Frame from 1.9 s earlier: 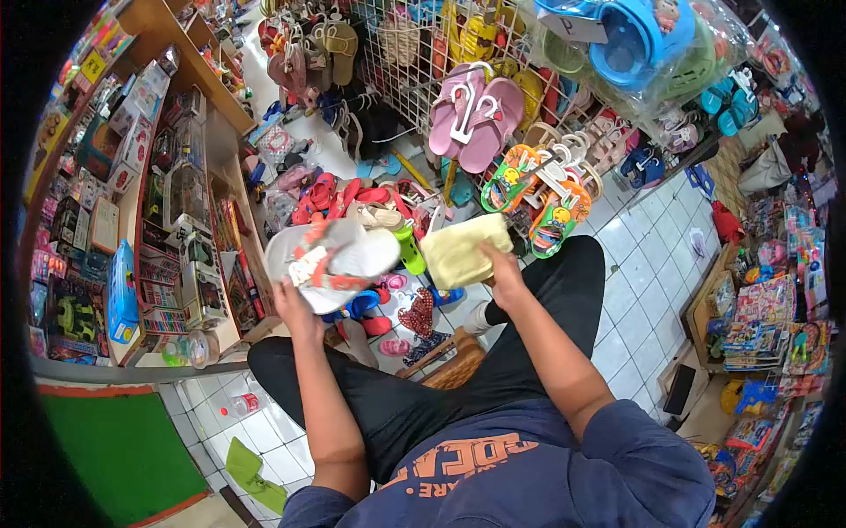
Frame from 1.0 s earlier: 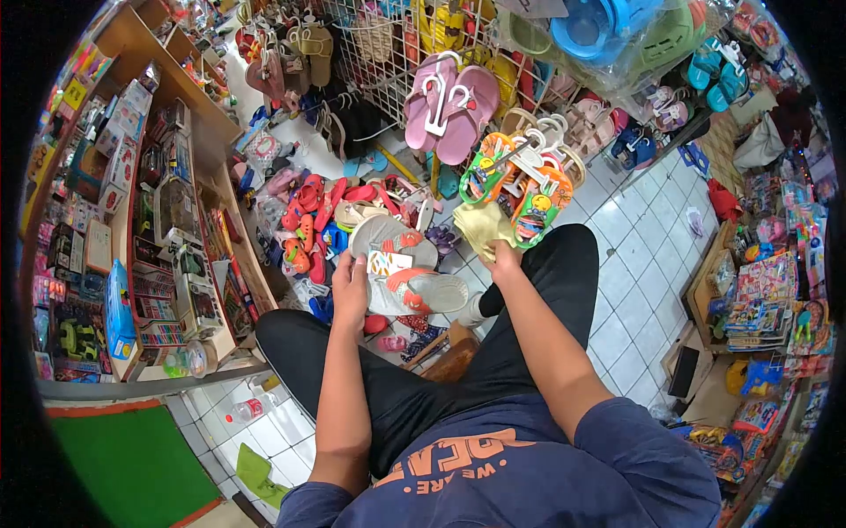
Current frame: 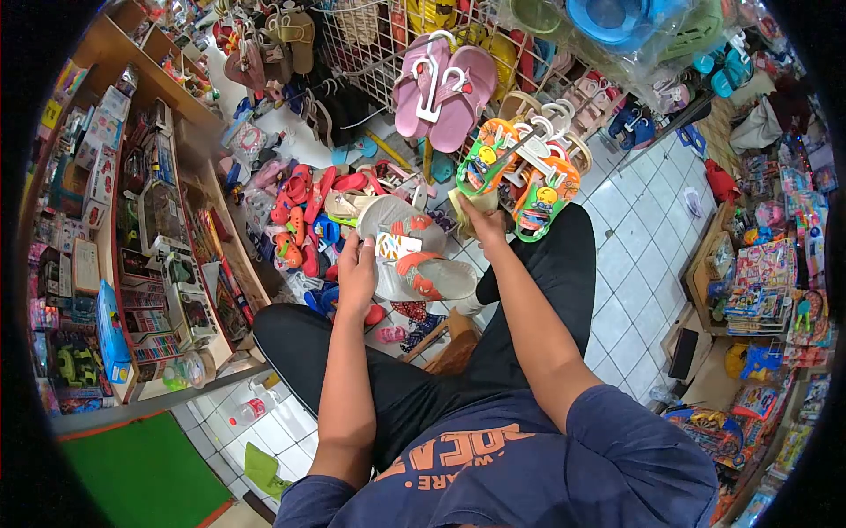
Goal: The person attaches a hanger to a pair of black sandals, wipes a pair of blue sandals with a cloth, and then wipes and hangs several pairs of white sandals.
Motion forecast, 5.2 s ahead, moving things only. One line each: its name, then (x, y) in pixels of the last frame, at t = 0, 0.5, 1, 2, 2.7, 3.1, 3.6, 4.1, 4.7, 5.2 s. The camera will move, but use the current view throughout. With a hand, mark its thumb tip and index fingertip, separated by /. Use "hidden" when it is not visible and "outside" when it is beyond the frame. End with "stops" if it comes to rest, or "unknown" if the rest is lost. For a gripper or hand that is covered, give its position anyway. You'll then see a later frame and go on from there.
pair of white sandals with orange straps: (407, 253) (393, 253) (348, 261) (338, 275) (372, 261) (389, 260) (410, 282) (420, 285) (411, 264) (418, 241)
pale yellow cloth: (473, 207) (475, 213) (462, 264) (474, 208) (485, 222) (481, 219) (484, 211) stops
left hand: (370, 240)/(375, 228) (355, 238)/(359, 228) (306, 258)/(309, 247) (297, 275)/(301, 265) (332, 253)/(334, 245) (350, 248)/(354, 240) (379, 258)/(385, 244) (365, 255)/(366, 243) (367, 247)/(360, 240) (421, 275)/(410, 247)
right hand: (462, 195)/(476, 202) (481, 222)/(487, 219) (486, 259)/(478, 247) (500, 188)/(484, 184) (528, 193)/(520, 186) (518, 206)/(521, 209) (430, 249)/(435, 230) (438, 253)/(420, 251) (441, 234)/(416, 236) (445, 220)/(422, 222)

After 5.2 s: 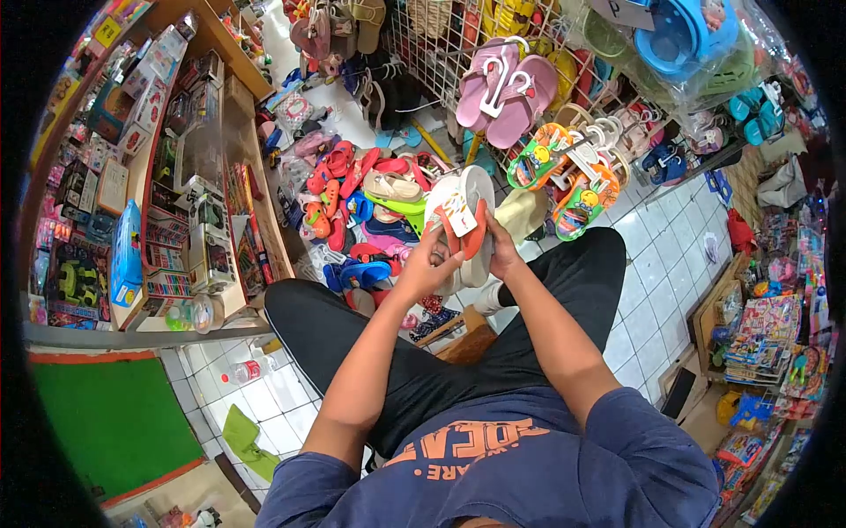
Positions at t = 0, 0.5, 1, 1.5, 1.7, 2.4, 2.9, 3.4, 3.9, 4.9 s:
pair of white sandals with orange straps: (460, 224) (452, 212) (447, 206) (448, 213) (446, 211) (447, 211) (429, 210) (411, 244) (413, 253) (417, 241)
left hand: (459, 255)/(451, 229) (461, 249)/(447, 221) (453, 238)/(436, 234) (459, 244)/(444, 238) (452, 239)/(432, 232) (452, 242)/(437, 230) (428, 224)/(420, 216) (421, 254)/(414, 250) (421, 263)/(410, 258) (423, 254)/(415, 252)
right hand: (490, 208)/(465, 209) (483, 212)/(473, 209) (480, 211)/(485, 201) (459, 224)/(473, 221) (471, 214)/(489, 209) (460, 220)/(475, 210) (452, 226)/(464, 210) (433, 261)/(439, 234) (434, 254)/(439, 237) (455, 238)/(461, 213)

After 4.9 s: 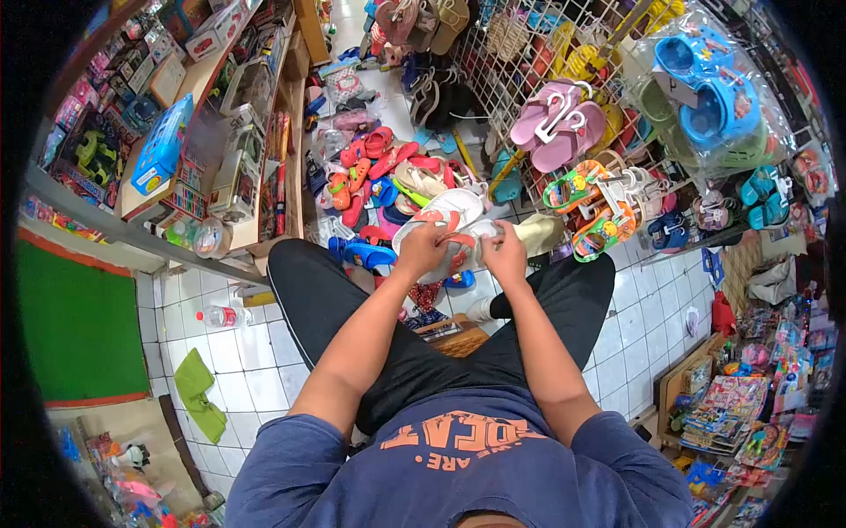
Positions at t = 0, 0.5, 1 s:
pair of white sandals with orange straps: (447, 230) (475, 236) (472, 246)
left hand: (449, 242)/(442, 239) (476, 252)/(470, 247) (469, 280)/(469, 274)
right hand: (482, 236)/(492, 217) (471, 243)/(469, 266) (470, 270)/(469, 274)

